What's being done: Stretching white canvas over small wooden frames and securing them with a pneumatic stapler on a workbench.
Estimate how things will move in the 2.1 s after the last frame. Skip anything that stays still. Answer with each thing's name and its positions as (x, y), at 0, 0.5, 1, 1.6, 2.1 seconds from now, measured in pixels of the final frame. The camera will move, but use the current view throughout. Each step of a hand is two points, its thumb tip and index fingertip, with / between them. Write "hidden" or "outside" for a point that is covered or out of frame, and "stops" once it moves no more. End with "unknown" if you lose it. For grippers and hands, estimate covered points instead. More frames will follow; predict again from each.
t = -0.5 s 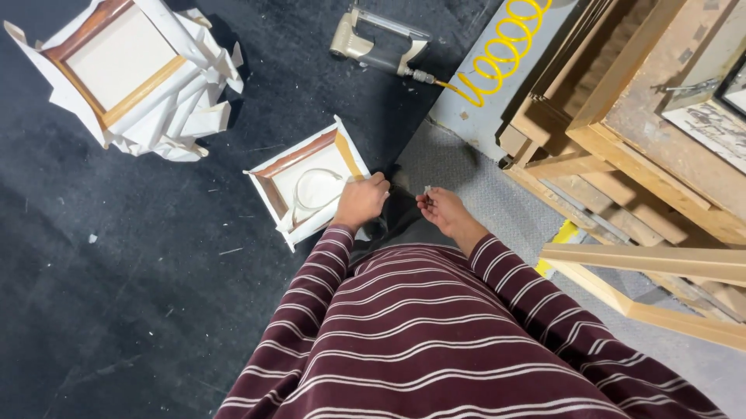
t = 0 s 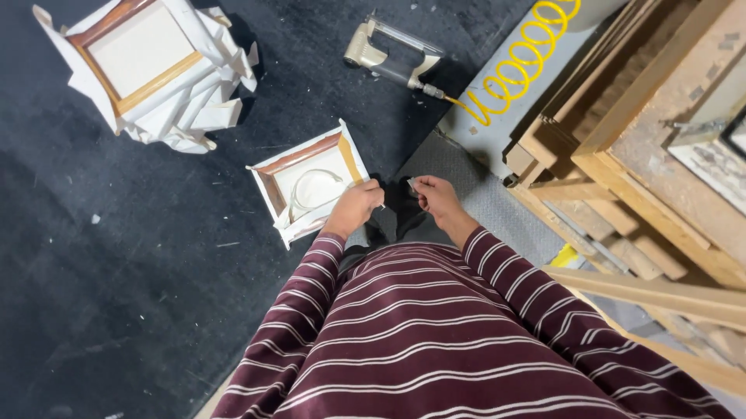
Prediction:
small wooden frame with white canvas: (311, 184) (308, 173) (314, 166) (336, 161) (330, 177)
small metal razor blade: (411, 184) (384, 170) (419, 154) (415, 115) (364, 118)
left hand: (380, 200)/(379, 201) (380, 193)/(380, 203) (380, 177)/(383, 176) (378, 105)/(382, 105) (357, 122)/(352, 120)
right hand: (415, 183)/(413, 183) (393, 169)/(384, 162) (422, 155)/(417, 149) (417, 121)/(419, 114) (368, 123)/(365, 113)

